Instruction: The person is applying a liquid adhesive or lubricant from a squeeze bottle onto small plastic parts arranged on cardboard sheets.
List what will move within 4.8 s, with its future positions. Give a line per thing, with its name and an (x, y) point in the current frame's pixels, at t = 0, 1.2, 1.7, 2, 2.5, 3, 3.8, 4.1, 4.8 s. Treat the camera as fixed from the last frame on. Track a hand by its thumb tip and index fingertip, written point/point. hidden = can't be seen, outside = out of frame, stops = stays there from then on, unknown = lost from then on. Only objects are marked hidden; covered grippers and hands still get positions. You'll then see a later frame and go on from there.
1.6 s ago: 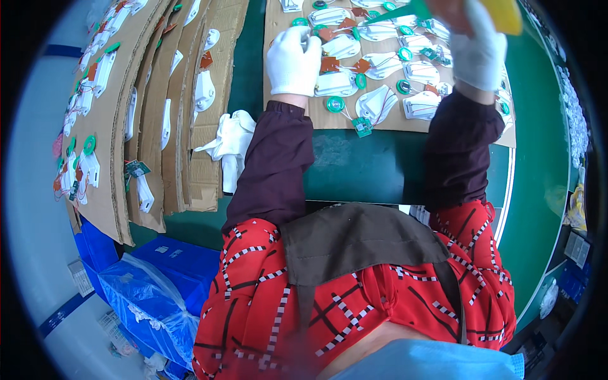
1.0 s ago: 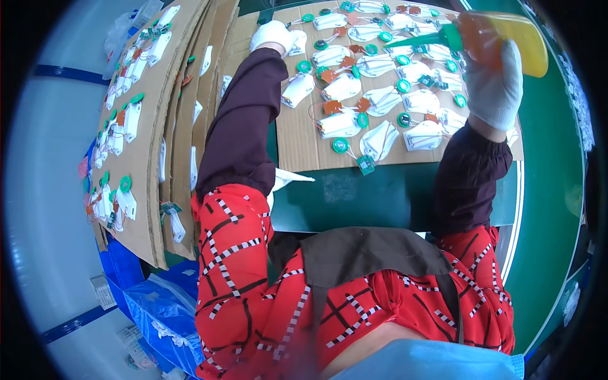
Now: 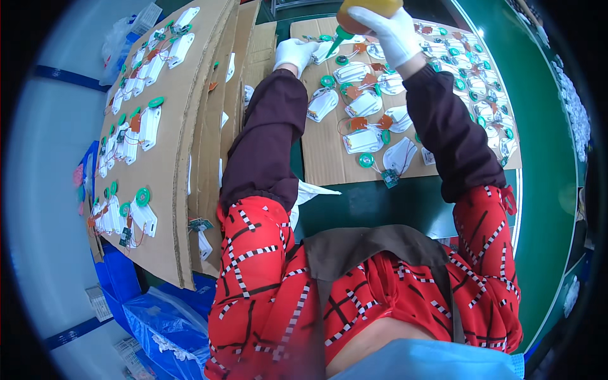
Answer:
squeeze bottle of amber glue with green nozzle: (366, 11) (318, 21) (327, 23) (331, 18) (322, 20) (317, 22) (470, 47) (453, 54) (389, 46)
left hand: (314, 49)/(308, 50) (307, 58)/(301, 54) (307, 58)/(301, 54) (306, 57)/(300, 54) (307, 58)/(301, 55) (307, 59)/(301, 56) (322, 59)/(319, 48) (342, 64)/(339, 59) (322, 65)/(318, 65)
right hand: (355, 9)/outside (306, 32)/(312, 1) (315, 33)/(321, 4) (317, 24)/outside (309, 21)/outside (304, 30)/(312, 1) (441, 36)/(450, 24) (444, 33)/(448, 21) (374, 48)/(389, 22)

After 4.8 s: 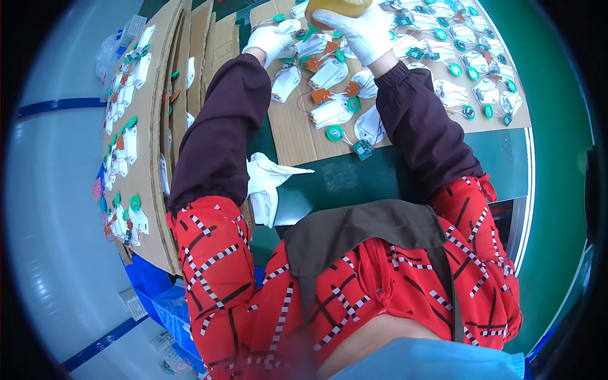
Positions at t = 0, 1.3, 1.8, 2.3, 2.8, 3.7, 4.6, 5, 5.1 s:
squeeze bottle of amber glue with green nozzle: (334, 9) (316, 15) (319, 16) (317, 16) (320, 13) (315, 10) (325, 7) (330, 6) (331, 6)
right hand: (316, 15)/outside (300, 29)/outside (304, 28)/outside (302, 30)/(302, 1) (309, 23)/outside (298, 13)/outside (308, 9)/outside (316, 8)/outside (317, 7)/outside

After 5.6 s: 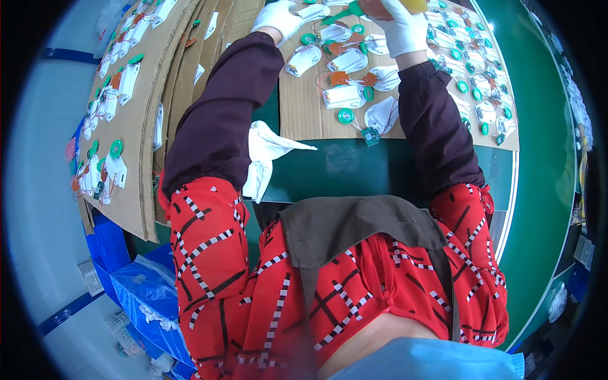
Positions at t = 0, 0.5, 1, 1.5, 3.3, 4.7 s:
squeeze bottle of amber glue with green nozzle: (391, 6) (485, 43) (483, 83) (482, 83) (477, 84) (408, 87)
left hand: (300, 18)/(294, 10) (302, 41)/(296, 26) (383, 123)/(378, 113) (379, 109)/(383, 106) (372, 119)/(371, 108) (339, 126)/(340, 117)
right hand: outside (502, 39)/(476, 13) (499, 92)/(484, 68) (497, 91)/(480, 67) (479, 95)/(472, 72) (428, 90)/(397, 71)

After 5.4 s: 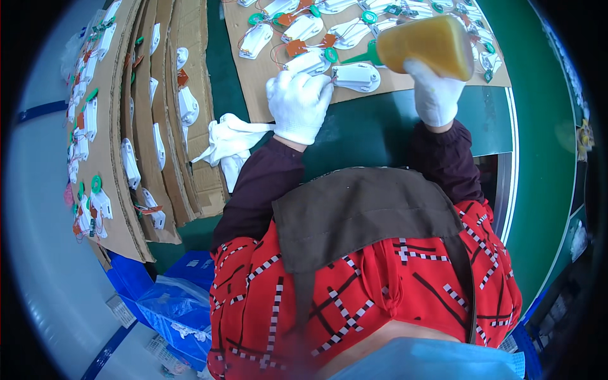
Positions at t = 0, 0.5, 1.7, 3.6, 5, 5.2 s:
squeeze bottle of amber glue with green nozzle: (421, 47) (407, 48) (411, 49) stops
right hand: (415, 60)/(434, 29) (388, 65)/(405, 31) (397, 64)/(410, 31) (397, 58)/(413, 29) (404, 59)/(417, 30) (404, 59)/(417, 29)

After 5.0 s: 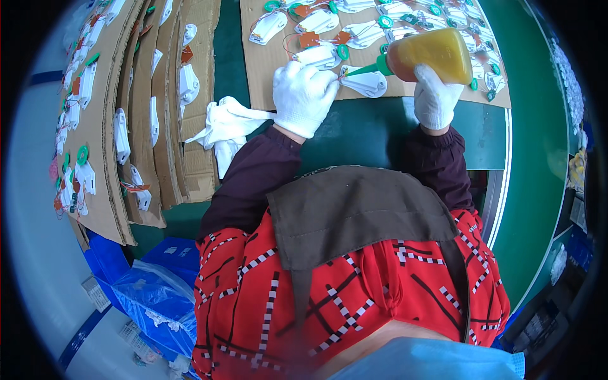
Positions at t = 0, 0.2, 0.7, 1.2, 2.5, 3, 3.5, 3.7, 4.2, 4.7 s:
squeeze bottle of amber glue with green nozzle: (427, 57) (427, 58) (451, 52) (462, 22) (440, 26) (436, 28) (441, 29) (446, 30) stops
right hand: (415, 67)/(432, 41) (416, 67)/(432, 40) (458, 55)/(453, 34) (477, 30)/(470, 15) (420, 33)/(436, 18) (415, 33)/(432, 14) (418, 39)/(436, 9) (422, 35)/(441, 10) (430, 35)/(442, 18) (430, 33)/(442, 16)

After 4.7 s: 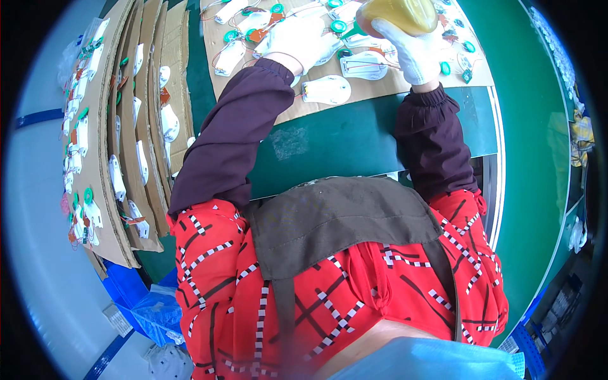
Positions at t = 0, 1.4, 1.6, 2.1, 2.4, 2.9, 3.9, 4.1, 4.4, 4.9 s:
squeeze bottle of amber glue with green nozzle: (397, 14) outside outside outside outside outside outside outside outside outside
left hand: (336, 40)/(315, 34) (293, 11)/(295, 8) (288, 4)/(286, 0) (306, 2)/outside (316, 14)/(293, 12) (320, 10)/(296, 11) (313, 11)/(297, 11) (316, 10)/(297, 11) (318, 10)/(296, 12) (311, 14)/(293, 14)
right hand: (379, 26)/(390, 4) outside outside outside unknown

